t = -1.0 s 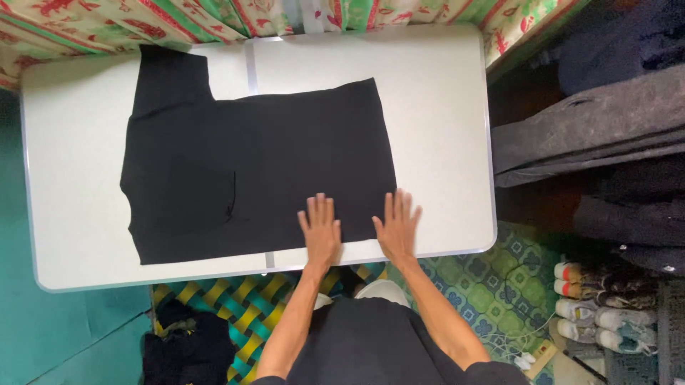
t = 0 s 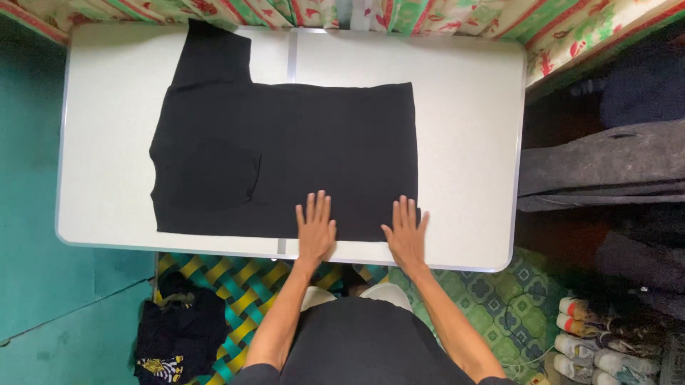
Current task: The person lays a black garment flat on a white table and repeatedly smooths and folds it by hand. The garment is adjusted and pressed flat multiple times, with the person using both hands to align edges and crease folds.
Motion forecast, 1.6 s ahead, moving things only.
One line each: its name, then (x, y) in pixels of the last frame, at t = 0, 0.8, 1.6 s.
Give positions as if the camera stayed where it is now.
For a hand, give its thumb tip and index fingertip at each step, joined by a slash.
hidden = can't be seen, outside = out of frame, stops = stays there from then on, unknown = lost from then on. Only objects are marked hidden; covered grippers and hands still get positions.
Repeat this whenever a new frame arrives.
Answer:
left hand: (334, 220)/(330, 197) (344, 235)/(342, 210) (241, 229)/(228, 207)
right hand: (383, 224)/(394, 201) (353, 225)/(358, 201) (336, 221)/(333, 200)

